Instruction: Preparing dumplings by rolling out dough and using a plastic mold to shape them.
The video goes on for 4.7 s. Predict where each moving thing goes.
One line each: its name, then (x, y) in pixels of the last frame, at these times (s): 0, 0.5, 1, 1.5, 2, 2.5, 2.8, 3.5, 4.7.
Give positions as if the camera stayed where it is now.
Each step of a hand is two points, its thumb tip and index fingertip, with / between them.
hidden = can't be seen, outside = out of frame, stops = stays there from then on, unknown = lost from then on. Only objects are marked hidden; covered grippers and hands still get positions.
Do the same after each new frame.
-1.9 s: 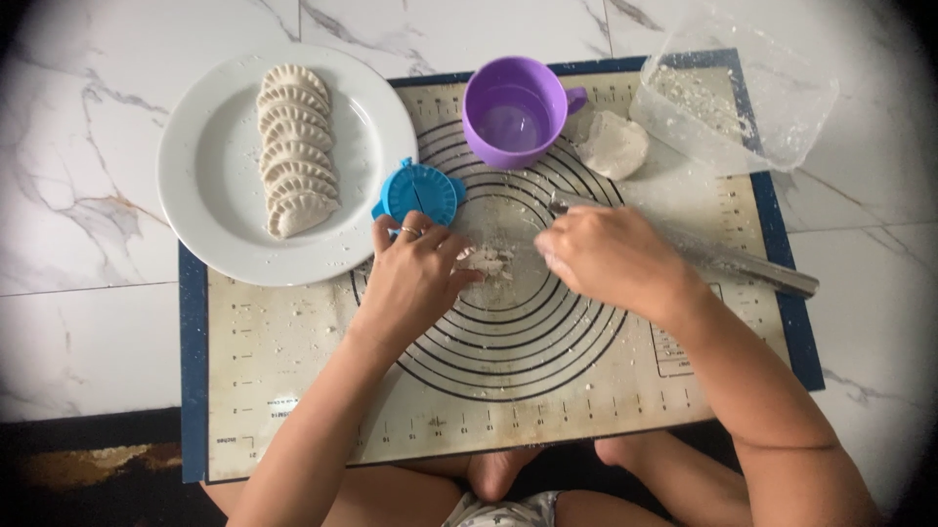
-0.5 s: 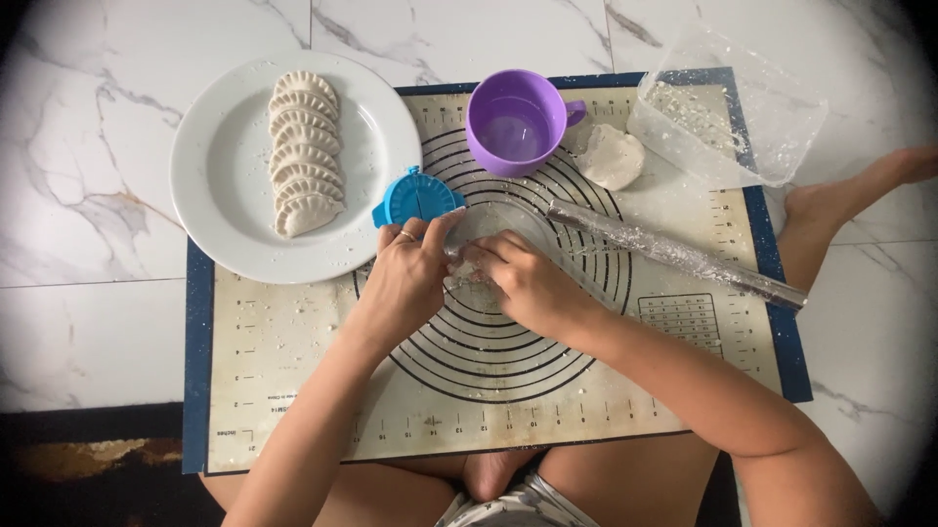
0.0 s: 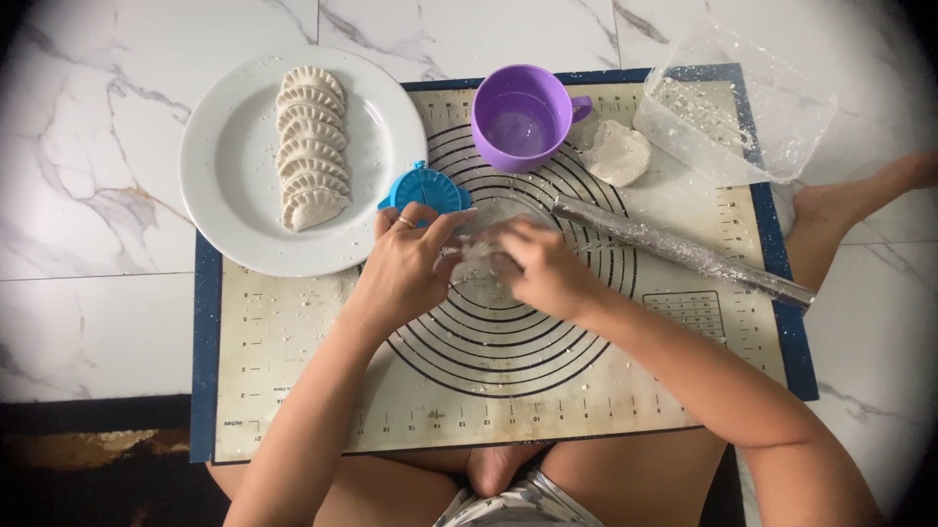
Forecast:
small piece of white dough: (478, 252) (480, 259) (492, 271) (501, 271) (501, 227) (491, 256) (507, 241) (431, 290) (497, 271)
left hand: (461, 255)/(469, 218) (490, 275)/(471, 239) (492, 290)/(483, 248) (496, 273)/(491, 276) (475, 249)/(461, 228) (454, 234)/(440, 211) (455, 236)/(440, 212) (430, 217)/(414, 201) (485, 289)/(466, 216)
right hand: (496, 249)/(479, 243) (522, 262)/(501, 242) (528, 287)/(511, 257) (515, 270)/(505, 263) (520, 232)/(514, 219) (509, 257)/(508, 254) (523, 242)/(531, 243) (441, 288)/(431, 285) (505, 274)/(495, 262)

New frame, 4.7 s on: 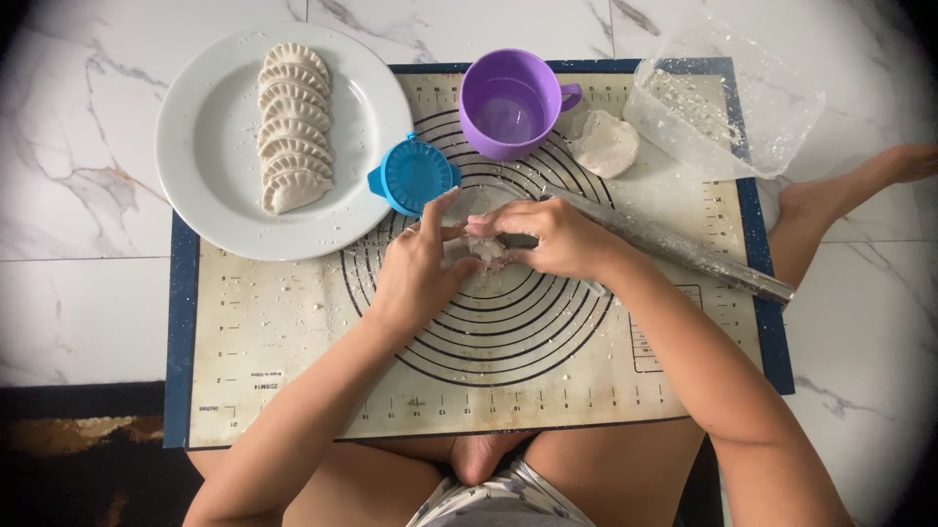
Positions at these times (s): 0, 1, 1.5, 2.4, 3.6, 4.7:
small piece of white dough: (485, 250) (471, 226) (465, 235) (480, 239) (485, 245) (471, 240)
left hand: (473, 268)/(455, 193) (463, 241)/(462, 207) (461, 243)/(456, 219) (469, 249)/(459, 239) (483, 269)/(457, 190) (468, 249)/(457, 215)
right hand: (494, 253)/(483, 241) (501, 230)/(470, 227) (507, 238)/(473, 230) (496, 240)/(484, 235) (507, 254)/(487, 232) (513, 246)/(488, 241)

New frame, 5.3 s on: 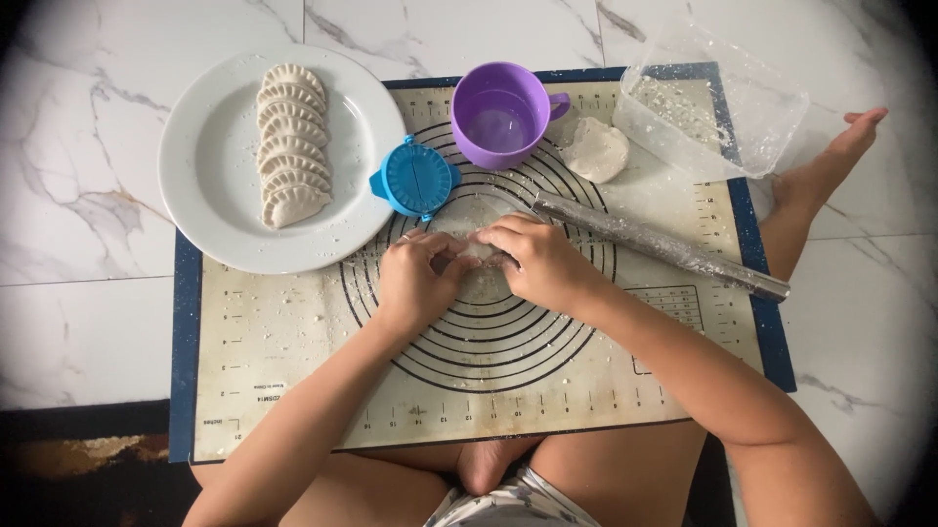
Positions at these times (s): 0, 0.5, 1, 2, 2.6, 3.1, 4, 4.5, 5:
left hand: (470, 257)/(460, 250) (467, 252)/(462, 243) (465, 254)/(458, 205) (482, 271)/(472, 227) (480, 258)/(475, 252) (464, 242)/(460, 238) (478, 247)/(468, 246) (471, 244)/(472, 241) (468, 249)/(475, 228)
right hand: (501, 251)/(477, 240) (496, 245)/(478, 234) (506, 265)/(477, 229) (517, 263)/(486, 255) (509, 253)/(490, 246) (496, 245)/(484, 238) (508, 238)/(480, 235) (517, 267)/(492, 245) (499, 268)/(484, 232)

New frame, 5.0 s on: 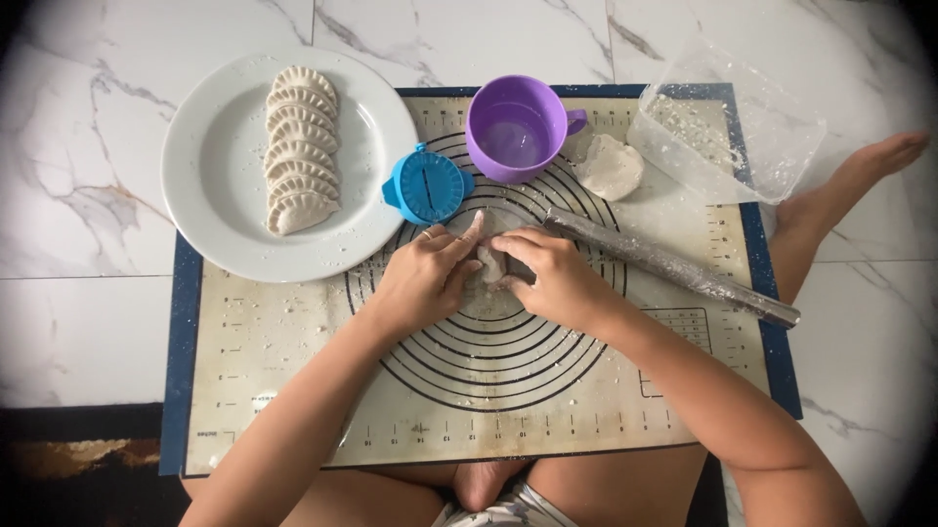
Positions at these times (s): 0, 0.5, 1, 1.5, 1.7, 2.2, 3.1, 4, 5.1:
left hand: (473, 261)/(481, 239) (472, 260)/(484, 230) (479, 263)/(465, 232) (485, 270)/(470, 255) (479, 264)/(473, 258) (476, 250)/(472, 246) (491, 276)/(481, 245) (496, 271)/(474, 239) (478, 266)/(470, 262)
right hand: (504, 280)/(490, 243) (497, 258)/(490, 252) (502, 281)/(487, 268) (500, 271)/(499, 254) (505, 261)/(494, 257) (510, 260)/(491, 243) (509, 264)/(499, 249) (513, 273)/(501, 232) (510, 275)/(502, 264)

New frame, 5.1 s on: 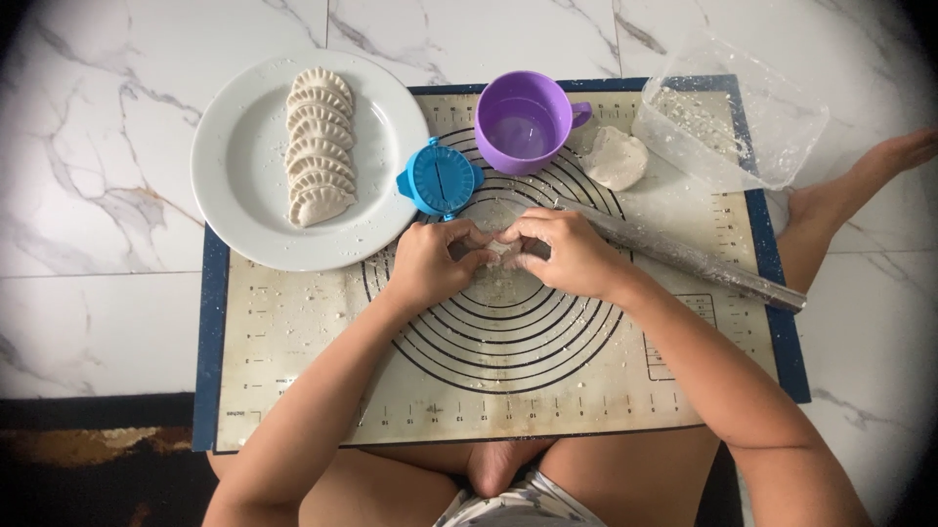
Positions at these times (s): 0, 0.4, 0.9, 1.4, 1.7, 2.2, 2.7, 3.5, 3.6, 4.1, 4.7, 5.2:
small piece of white dough: (501, 252) (500, 245) (497, 243) (495, 247) (494, 243) (501, 238) (493, 243) (502, 238) (501, 241) (492, 242) (494, 233) (495, 245)
left hand: (486, 250)/(478, 247) (484, 265)/(482, 231) (484, 262)/(481, 234) (485, 257)/(482, 243) (482, 255)/(478, 243) (487, 263)/(482, 232) (485, 255)/(477, 243) (495, 254)/(483, 223) (493, 258)/(487, 227) (485, 252)/(474, 237) (483, 245)/(475, 228) (482, 255)/(478, 237)
right hand: (517, 257)/(509, 246) (526, 248)/(509, 230) (515, 251)/(501, 227) (518, 245)/(508, 247) (516, 244)/(505, 242) (523, 244)/(500, 218) (508, 244)/(500, 237) (524, 244)/(511, 225) (521, 243)/(507, 223) (501, 249)/(500, 236) (510, 248)/(489, 212) (508, 258)/(500, 242)

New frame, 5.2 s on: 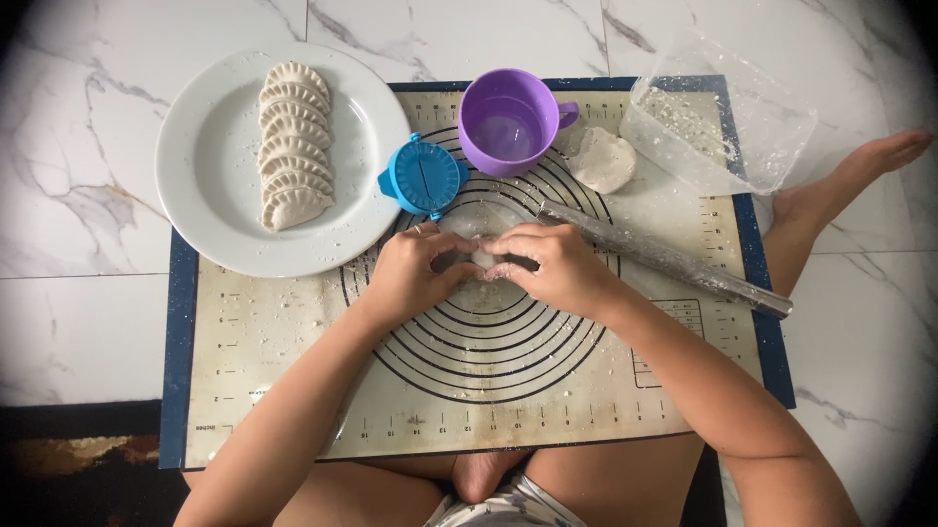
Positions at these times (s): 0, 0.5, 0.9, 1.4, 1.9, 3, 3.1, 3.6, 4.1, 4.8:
left hand: (472, 267)/(467, 248) (470, 267)/(467, 256) (479, 279)/(466, 248) (480, 273)/(475, 258) (481, 278)/(471, 245) (495, 279)/(464, 191) (506, 269)/(448, 168) (566, 250)/(523, 166) (575, 286)/(548, 188) (521, 280)/(510, 240)
right hand: (499, 271)/(490, 255) (489, 287)/(484, 258) (506, 265)/(489, 243) (497, 258)/(495, 259) (500, 266)/(491, 250) (623, 259)/(638, 226) (630, 277)/(654, 245) (626, 263)/(638, 241) (625, 259)/(634, 231) (630, 264)/(640, 244)

